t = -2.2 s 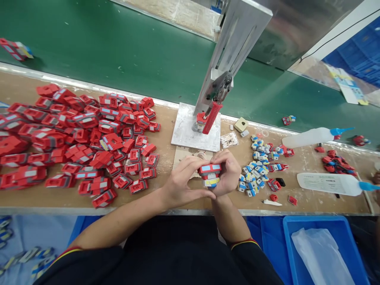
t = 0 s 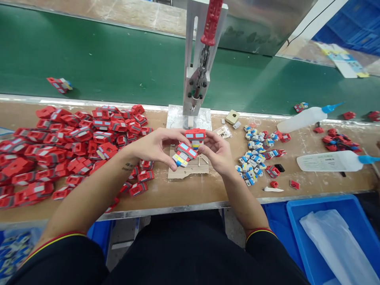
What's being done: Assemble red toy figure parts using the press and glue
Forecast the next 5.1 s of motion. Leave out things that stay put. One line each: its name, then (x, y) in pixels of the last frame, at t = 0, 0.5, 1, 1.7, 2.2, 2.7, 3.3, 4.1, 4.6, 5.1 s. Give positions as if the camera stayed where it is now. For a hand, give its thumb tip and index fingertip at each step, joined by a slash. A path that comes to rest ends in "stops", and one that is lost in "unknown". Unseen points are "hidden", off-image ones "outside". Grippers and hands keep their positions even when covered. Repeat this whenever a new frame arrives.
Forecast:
red toy figure assembly with blue, yellow and white block: (184, 154) (168, 121) (172, 111) (191, 117) stops
red toy figure assembly with blue, yellow and white block: (195, 138) (231, 113) (278, 110) stops
red press lever handle: (213, 17) (213, 17) (213, 17) (222, 52) (208, 114) (206, 117) (206, 119) (199, 111) (194, 114) (194, 114)
left hand: (181, 174)/(190, 150) (169, 132)/(168, 113) (178, 120)/(172, 107) (192, 125)/(191, 111) (193, 124)/(193, 111) (193, 125)/(193, 111) (193, 124)/(192, 112) (190, 121)/(195, 116) (150, 96)/(149, 86) (148, 102)/(149, 92)
right hand: (196, 146)/(197, 133) (231, 112)/(227, 106) (222, 99)/(221, 87) (195, 63)/(198, 1) (196, 117)/(193, 96) (195, 119)/(187, 113) (197, 121)/(187, 118) (169, 131)/(183, 132) (215, 166)/(217, 175) (223, 146)/(222, 160)

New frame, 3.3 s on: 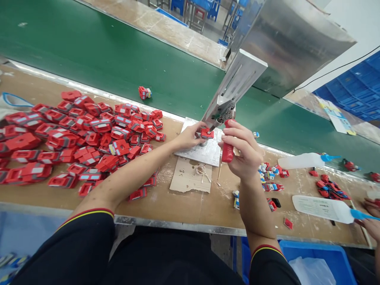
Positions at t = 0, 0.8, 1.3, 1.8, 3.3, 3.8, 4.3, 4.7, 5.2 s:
red toy body shell with window stickers: hidden hidden hidden (167, 104) (160, 104) (190, 165) (191, 167) (193, 172) (193, 173)
thin wooden glue swab: (219, 173) (219, 173) (219, 173) (219, 173) (201, 172) (201, 170) (204, 169) (207, 172) (202, 172)
red press lever handle: (228, 144) (216, 131) (216, 135) stops
left hand: (205, 141)/(208, 130) (203, 138)/(209, 134) (172, 106)/(173, 97) (168, 110)/(171, 101) (167, 101)/(165, 102) (191, 157)/(193, 160) (196, 176)/(193, 162) (198, 180)/(197, 166) (199, 181)/(198, 168)
right hand: (221, 144)/(214, 140) (184, 143)/(196, 147) (230, 191)/(228, 200) (235, 172)/(230, 184) (206, 177)/(203, 179) (204, 169)/(201, 171) (209, 168)/(208, 170) (214, 168)/(217, 172) (208, 169)/(211, 173)

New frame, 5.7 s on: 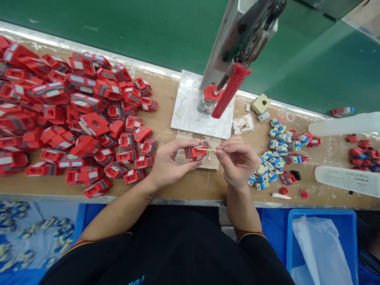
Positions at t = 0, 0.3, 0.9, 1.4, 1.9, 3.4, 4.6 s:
red toy body shell with window stickers: (195, 152) (194, 152) (187, 145) (188, 145) (192, 147) (191, 151) (186, 145)
thin wooden glue swab: (210, 150) (212, 148) (211, 144) (217, 144) (206, 151) (210, 148) (234, 144)
left hand: (203, 162)/(201, 145) (202, 161)/(200, 146) (195, 152)/(193, 139) (193, 151)/(194, 141) (198, 155)/(198, 147) (195, 155)/(200, 147) (194, 155)/(187, 135)
right hand: (216, 150)/(220, 153) (218, 148)/(223, 152) (214, 144)/(213, 149) (220, 143)/(222, 148) (212, 149)/(215, 154) (214, 146)/(217, 150) (249, 164)/(243, 161)

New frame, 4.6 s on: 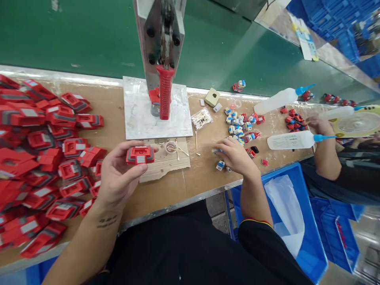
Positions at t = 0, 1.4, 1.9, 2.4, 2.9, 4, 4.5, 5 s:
red toy body shell with window stickers: (140, 154) (156, 161) (173, 171) (167, 171) (170, 186) (139, 133) (155, 111) (144, 109)
small blue, yellow and white toy block: (218, 150) (163, 164) (180, 186) (169, 186) (174, 205) hidden hidden hidden
red press lever handle: (165, 93) (165, 93) (165, 93) (165, 93) (165, 93) (165, 93) (182, 94) hidden
left hand: (151, 162)/(140, 143) (165, 172)/(159, 172) (167, 201)/(158, 162) (175, 202)/(170, 160) (179, 223)/(167, 174) (142, 144)/(148, 135) (150, 124)/(161, 115) (142, 121)/(152, 110)
right hand: (215, 152)/(211, 152) (152, 174)/(158, 158) (159, 200)/(170, 158) (163, 196)/(161, 167) (169, 224)/(167, 175) (172, 156)/(169, 126) (206, 186)/(175, 122) unknown

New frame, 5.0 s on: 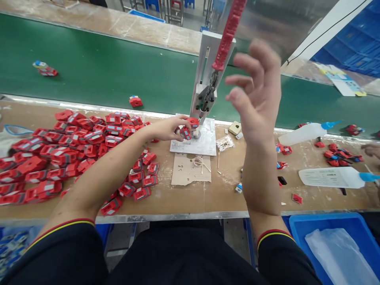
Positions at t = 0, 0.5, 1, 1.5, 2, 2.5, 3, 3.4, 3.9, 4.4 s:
red toy figure assembly with blue, yellow and white block: (194, 124) (198, 145) (210, 157) (230, 151) (233, 161) stops
red toy body shell with window stickers: (185, 132) (186, 153) (196, 163) (188, 129) (197, 124) stops
small blue, yellow and white toy block: hidden (181, 157) (187, 165) (185, 135) (196, 132) (196, 132) hidden hidden hidden hidden
red press lever handle: (230, 32) (230, 32) (230, 32) (230, 32) (230, 32) (223, 41) (201, 126) (209, 116) (198, 117) (219, 128)
left hand: (182, 140)/(189, 133) (185, 165)/(190, 152) (194, 177)/(202, 164) (190, 140)/(186, 125) (199, 131)/(193, 121) (199, 131)/(193, 122) (199, 131)/(195, 123) (197, 131)/(194, 125) (198, 132)/(199, 125) (198, 131)/(199, 126)
right hand: (227, 91)/(240, 52) (195, 155)/(199, 139) (205, 171)/(205, 149) (223, 161)/(228, 148) (226, 164)/(231, 155) (211, 24)/(206, 6) (211, 150)/(190, 139) (188, 160)/(199, 146) (192, 152)/(192, 143) (195, 125)/(208, 120)

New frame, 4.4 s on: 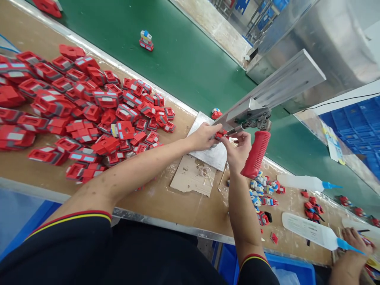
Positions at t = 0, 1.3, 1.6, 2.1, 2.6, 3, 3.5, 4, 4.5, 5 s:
red toy figure assembly with blue, yellow and white block: (234, 181) (234, 181) (234, 181) (234, 181) (234, 181) (234, 181) (234, 180) (233, 179) (236, 257) (228, 249)
red toy body shell with window stickers: (221, 135) (221, 136) (222, 135) (222, 135) (222, 136) (221, 137) (217, 135) (227, 140) stops
red press lever handle: (256, 155) (256, 155) (256, 155) (256, 155) (255, 153) (253, 153) (236, 142) stops
left hand: (216, 140)/(221, 136) (217, 141)/(221, 135) (216, 141)/(221, 135) (216, 141)/(221, 134) (216, 141)/(222, 134) (215, 141)/(221, 135) (215, 140)/(218, 134) (194, 146)/(202, 133) (226, 278)/(253, 241) (224, 278)/(242, 238)
right hand: (221, 135)/(235, 135) (223, 132)/(233, 139) (222, 132)/(233, 135) (237, 135)/(242, 138) (252, 159)/(248, 141) (252, 161)/(243, 138) (232, 150)/(229, 138) (228, 186)/(232, 176) (222, 273)/(250, 240) (224, 279)/(229, 230)

